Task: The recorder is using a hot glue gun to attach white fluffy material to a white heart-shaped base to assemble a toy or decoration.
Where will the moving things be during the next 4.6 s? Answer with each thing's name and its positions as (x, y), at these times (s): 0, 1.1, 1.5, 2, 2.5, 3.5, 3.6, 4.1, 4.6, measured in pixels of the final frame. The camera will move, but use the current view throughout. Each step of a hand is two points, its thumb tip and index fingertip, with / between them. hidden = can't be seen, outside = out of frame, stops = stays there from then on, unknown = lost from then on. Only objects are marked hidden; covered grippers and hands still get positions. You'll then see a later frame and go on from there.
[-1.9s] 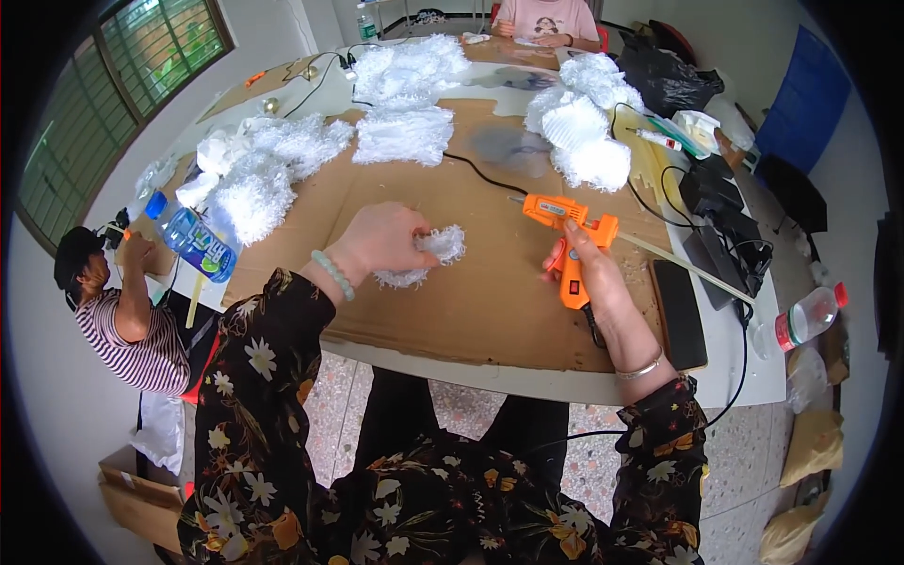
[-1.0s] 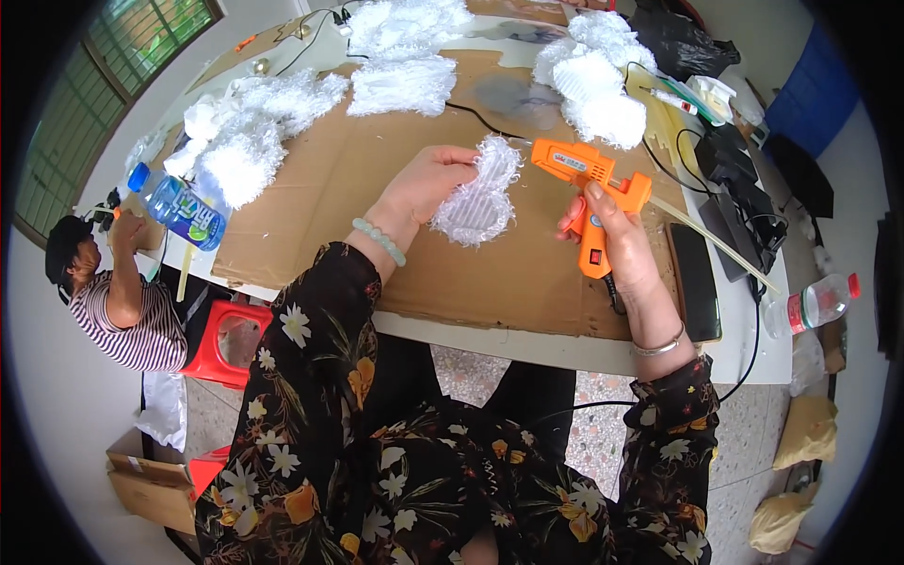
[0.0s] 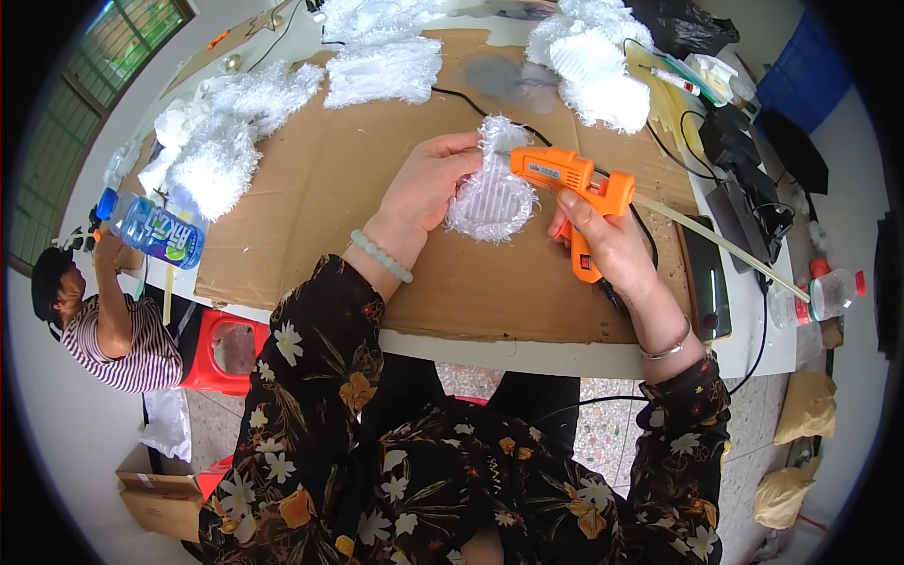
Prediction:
orange hot glue gun: (575, 184) (577, 180) (594, 171) (606, 166) (572, 178) (574, 175) (576, 176) (571, 176) (571, 170)
right hand: (566, 190)/(550, 196) (565, 188)/(556, 198) (593, 176)/(573, 188) (613, 173)/(586, 205) (565, 189)/(552, 202) (561, 188)/(556, 199) (562, 188)/(556, 199) (555, 192)/(554, 198) (556, 186)/(554, 187)

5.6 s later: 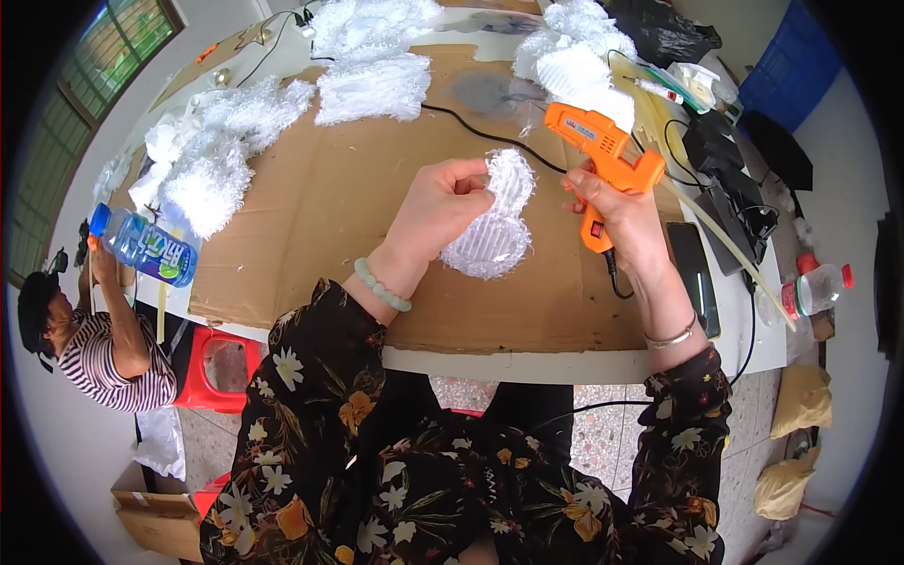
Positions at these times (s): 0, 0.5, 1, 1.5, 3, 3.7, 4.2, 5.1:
orange hot glue gun: (605, 153) (567, 135) (562, 138) (564, 141) (564, 165) (560, 168) (579, 155) (521, 211)
fluffy white heart: (493, 219) (495, 228) (493, 223) (501, 225) (514, 230) (516, 234) (443, 191) (409, 201)
left hand: (492, 195)/(502, 177) (497, 205)/(515, 181) (495, 201)/(504, 176) (502, 200)/(509, 176) (501, 198)/(505, 194) (498, 180)/(503, 174) (415, 140)/(421, 145) (364, 164)/(366, 171)
right hand: (577, 172)/(580, 169) (530, 167)/(541, 163) (526, 173)/(540, 175) (530, 170)/(543, 174) (535, 191)/(543, 188) (532, 198)/(541, 193) (556, 165)/(555, 161) (502, 245)/(506, 232)

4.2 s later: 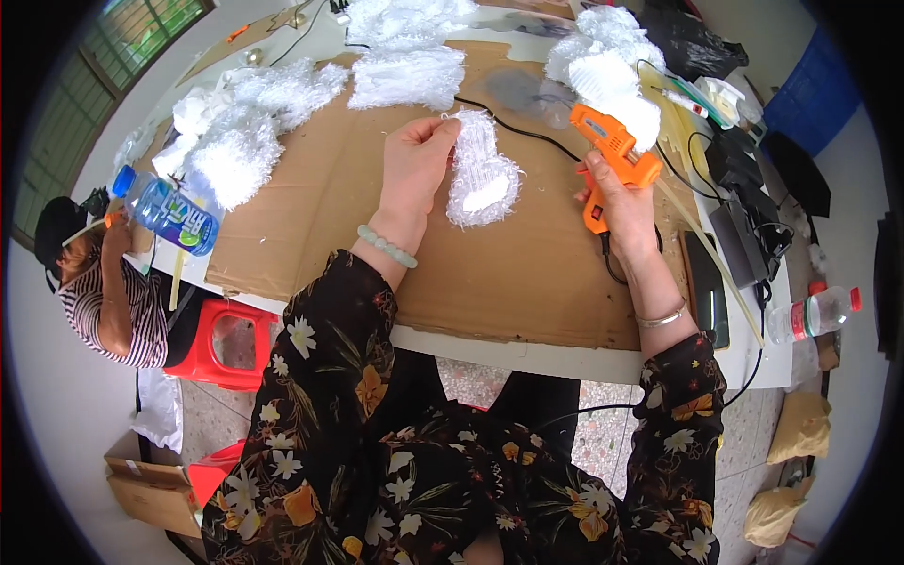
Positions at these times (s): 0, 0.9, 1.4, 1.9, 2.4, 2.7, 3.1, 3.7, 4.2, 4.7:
orange hot glue gun: (612, 148) (557, 194) (511, 216) (492, 235) (498, 233) (493, 231) (491, 229) (504, 223) (603, 175) (592, 153)
fluffy white heart: (480, 172) (445, 180) (438, 195) (435, 203) (437, 205) (436, 205) (433, 206) (428, 192) (480, 190) (521, 195)
left hand: (457, 121)/(461, 127) (404, 141)/(405, 147) (403, 154)/(404, 160) (404, 160)/(404, 167) (408, 165)/(407, 170) (407, 164)/(408, 170) (407, 163)/(409, 169) (395, 153)/(396, 162) (448, 141)/(452, 150) (508, 133)/(507, 141)
right hand: (590, 155)/(588, 153) (537, 224)/(541, 213) (503, 241)/(514, 224) (499, 250)/(503, 239) (504, 248)/(517, 241) (498, 245)/(512, 239) (494, 243)/(510, 237) (505, 241)/(520, 233) (572, 196)/(575, 189) (553, 185)/(576, 186)

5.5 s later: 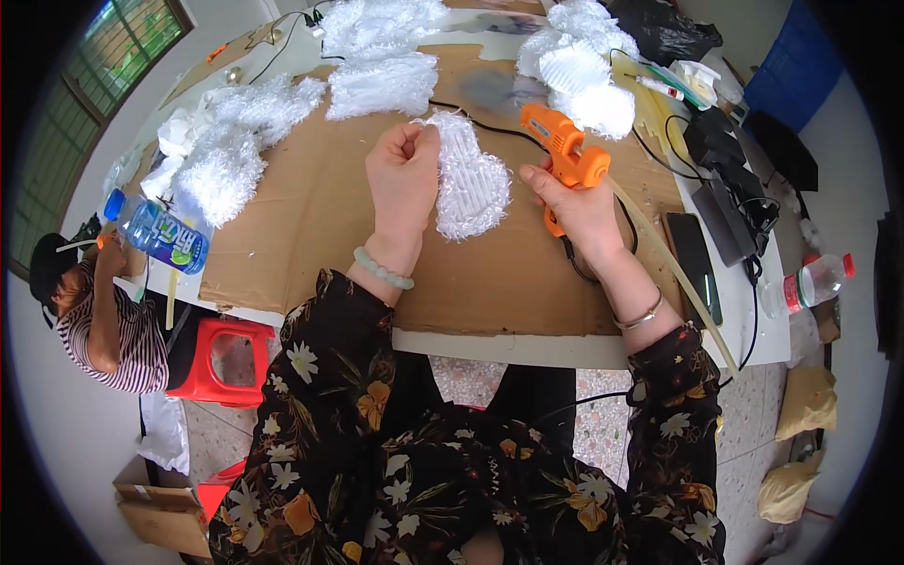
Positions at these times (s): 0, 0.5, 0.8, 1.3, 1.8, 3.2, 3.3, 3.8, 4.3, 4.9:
orange hot glue gun: (565, 147) (561, 148) (556, 147) (548, 146) (559, 141) (496, 103) (487, 100) (489, 107) (497, 107) (500, 118)
fluffy white heart: (468, 179) (478, 175) (489, 172) (469, 146) (483, 145) (237, 69) (236, 85) hidden hidden hidden
left hand: (430, 127)/(430, 130) (451, 130)/(448, 129) (471, 140)/(470, 138) (420, 127)/(419, 124) (437, 127)/(441, 122) (230, 42)/(226, 46) (229, 43)/(221, 46) (255, 94)/(273, 68) (257, 83)/(283, 60) (284, 73)/(298, 59)
right hand: (529, 172)/(541, 174) (519, 179)/(538, 177) (514, 182)/(536, 176) (505, 185)/(526, 170) (518, 181)/(531, 163) (473, 130)/(480, 120) (466, 127)/(474, 117) (468, 135)/(473, 122) (475, 138)/(476, 125) (474, 148)/(476, 134)

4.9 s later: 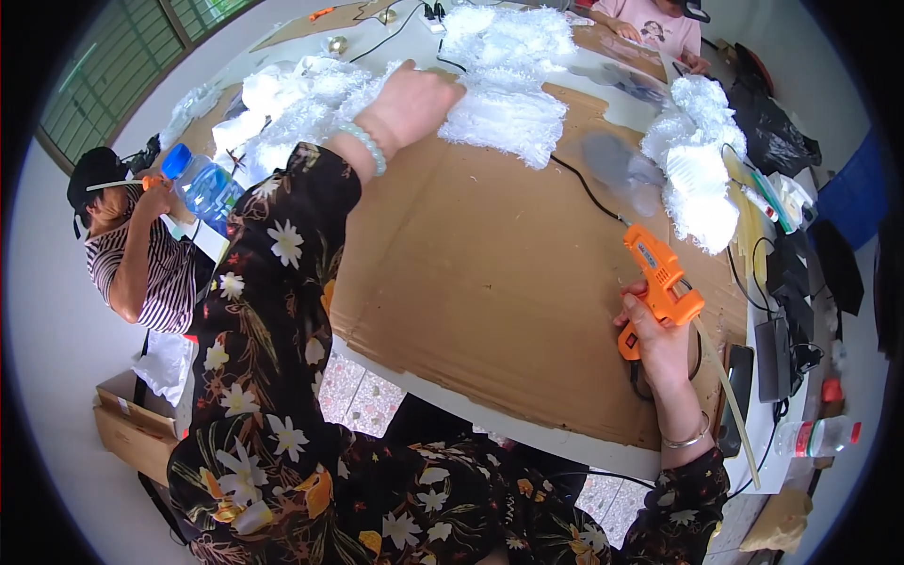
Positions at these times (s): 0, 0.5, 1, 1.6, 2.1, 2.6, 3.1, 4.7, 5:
orange hot glue gun: (660, 280) (669, 276) (655, 309) (672, 251) (661, 227) (689, 282) (714, 350) (731, 310) (731, 305)
stack of white fluffy fabric pieces: (506, 120) (498, 113) (528, 143) (511, 139) stops
white ribbed piece with fluffy trim: hidden hidden hidden hidden hidden (532, 60) (643, 359) stops
narrow white fluffy piece: hidden hidden hidden hidden hidden hidden (444, 201) (462, 222) (462, 222)
left hand: (430, 103)/(449, 90) (515, 135)/(535, 119) (510, 181)/(533, 154) (501, 64)/(513, 58) (514, 71)/(518, 65) (507, 23)/(502, 15) (566, 213)/(551, 181) (629, 311)/(628, 299) (635, 334)/(651, 315)
right hand: (627, 299)/(631, 284) (638, 299)/(641, 289) (620, 325)/(624, 315) (647, 269)/(647, 261) (640, 249)/(640, 238) (663, 301)/(665, 293) (689, 359)/(690, 355) (708, 317)/(710, 313) (709, 313)/(711, 307)

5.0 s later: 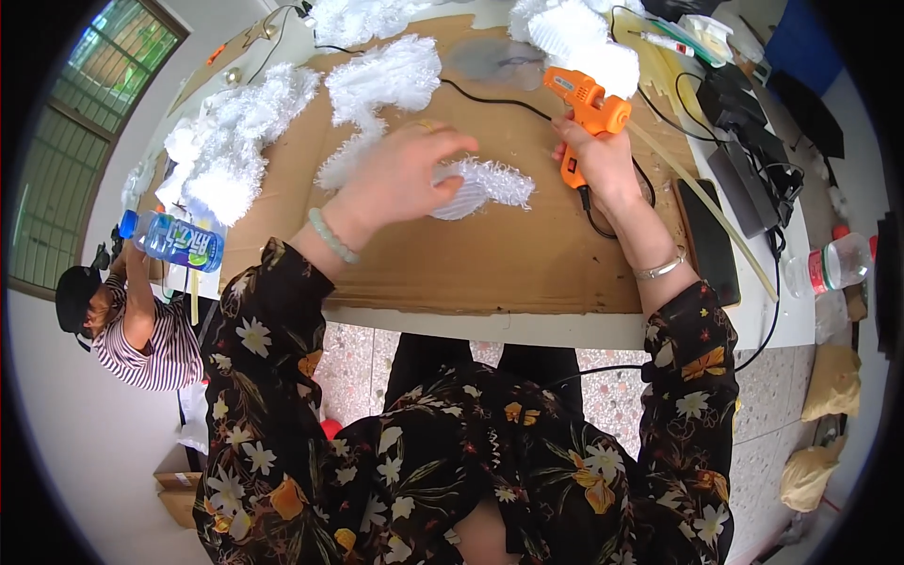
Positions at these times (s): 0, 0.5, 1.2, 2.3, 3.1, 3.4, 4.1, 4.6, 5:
orange hot glue gun: (586, 107) (588, 110) (588, 117) (569, 121) (547, 118) (516, 144) (561, 119) (563, 130) (563, 133)
white ribbed piece with fluffy trim: (475, 188) (485, 202) (499, 131) (483, 197) (466, 199) (420, 264) (491, 193) (495, 192) (504, 197)
left hand: (456, 170)/(466, 146) (500, 179)/(519, 167) (499, 164)/(505, 152) (487, 161)/(504, 136) (482, 177)/(469, 165) (453, 220)/(450, 220) (518, 227)/(544, 215) (510, 250)/(536, 240) (481, 180)/(480, 170)
right hand: (561, 125)/(563, 120) (563, 127)/(568, 124) (559, 136)/(564, 132) (549, 147)/(553, 141) (525, 154)/(528, 140) (497, 176)/(498, 160) (539, 146)/(538, 136) (541, 149)/(536, 141) (545, 154)/(540, 143)

